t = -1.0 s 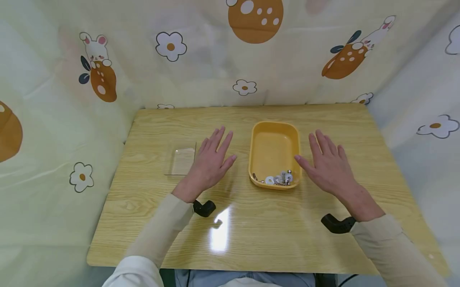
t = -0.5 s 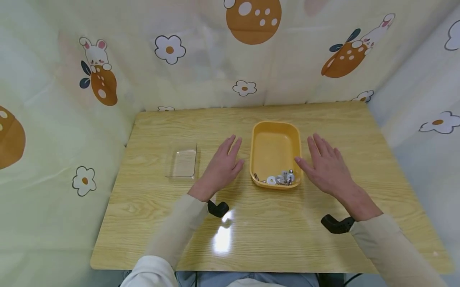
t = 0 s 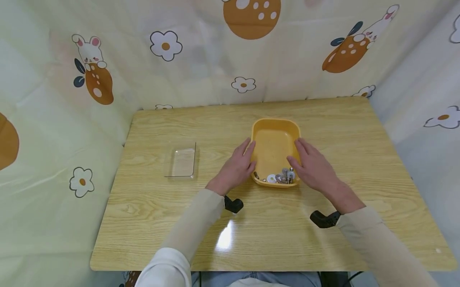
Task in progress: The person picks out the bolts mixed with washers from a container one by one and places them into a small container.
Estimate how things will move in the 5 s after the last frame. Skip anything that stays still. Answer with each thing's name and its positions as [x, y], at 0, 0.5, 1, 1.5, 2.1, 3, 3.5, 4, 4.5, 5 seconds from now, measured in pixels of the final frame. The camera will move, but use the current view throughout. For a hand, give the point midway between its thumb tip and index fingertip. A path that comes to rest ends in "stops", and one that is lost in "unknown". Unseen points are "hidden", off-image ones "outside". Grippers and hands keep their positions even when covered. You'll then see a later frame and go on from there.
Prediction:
flat silver washer: [272, 179] [272, 179] [272, 179] [272, 179] [272, 179] [267, 176] [266, 163] stops
bunch of metal bolts and washers: [285, 177] [285, 177] [285, 177] [285, 177] [279, 180] [277, 167] [276, 159] [282, 158] stops
left hand: [261, 151] [262, 159] [262, 165] [266, 171] [269, 167] unknown
right hand: [298, 149] [293, 156] [289, 157] [289, 158] [280, 169] [277, 180] [280, 158] [282, 172] [280, 177] [269, 176]

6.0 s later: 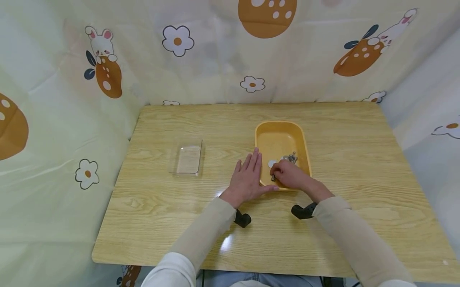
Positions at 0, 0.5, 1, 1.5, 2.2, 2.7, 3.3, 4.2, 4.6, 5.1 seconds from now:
small metal bolt: [273, 177] [273, 177] [271, 177] [270, 177] [269, 177] [263, 181] [269, 180] [271, 171] [275, 169] [274, 167]
right hand: [279, 173] [280, 172] [282, 169] [273, 175] [276, 173] [271, 176] [273, 174] [275, 165] stops

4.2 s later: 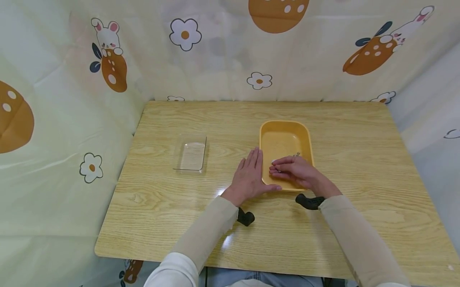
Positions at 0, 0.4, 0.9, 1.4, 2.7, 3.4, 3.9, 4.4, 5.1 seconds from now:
small clear plastic container: [191, 153] [191, 153] [191, 153] [191, 153] [191, 153] [189, 155] [189, 155] [198, 156] [219, 155]
small metal bolt: [277, 170] [281, 168] [280, 166] [276, 163] [237, 156] [204, 158] [195, 160] [201, 163] hidden
right hand: [281, 164] [284, 162] [283, 161] [281, 157] [243, 149] [210, 153] [201, 155] [207, 157] [223, 162]

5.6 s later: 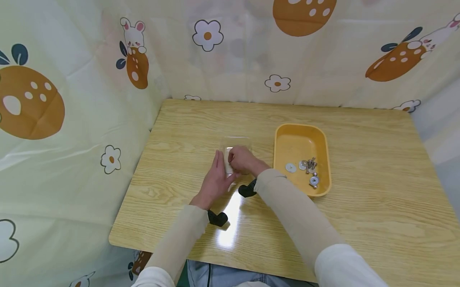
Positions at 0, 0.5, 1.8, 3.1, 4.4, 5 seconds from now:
right hand: [240, 163] [241, 164] [249, 156] [309, 150] [313, 166] [311, 165]

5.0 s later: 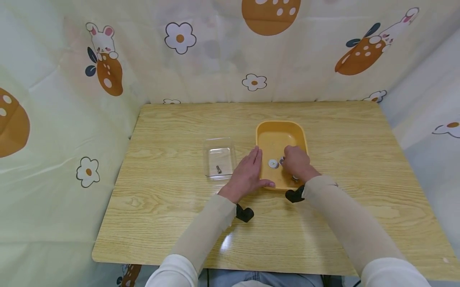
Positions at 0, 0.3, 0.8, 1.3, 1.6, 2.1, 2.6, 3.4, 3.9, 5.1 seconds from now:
small metal bolt: hidden hidden hidden [276, 161] [275, 156] [277, 152] [275, 150] [248, 154] [229, 159] hidden
right hand: [291, 160] [290, 161] [287, 162] [281, 156] [280, 153] [283, 148] [280, 146] [252, 148] [235, 153] [229, 160]

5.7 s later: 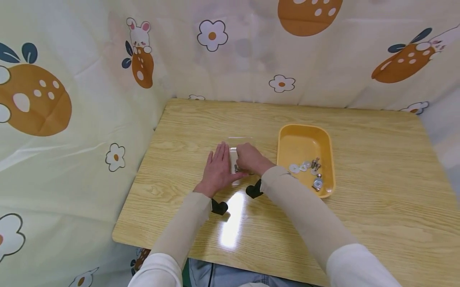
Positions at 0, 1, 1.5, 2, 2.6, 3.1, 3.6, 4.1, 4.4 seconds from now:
left hand: [244, 159] [245, 159] [249, 155] [264, 154] [288, 163] [296, 172] unknown
right hand: [248, 161] [256, 154] [267, 150] [282, 149] [305, 154] [316, 160] [321, 166] [319, 171] [318, 174]

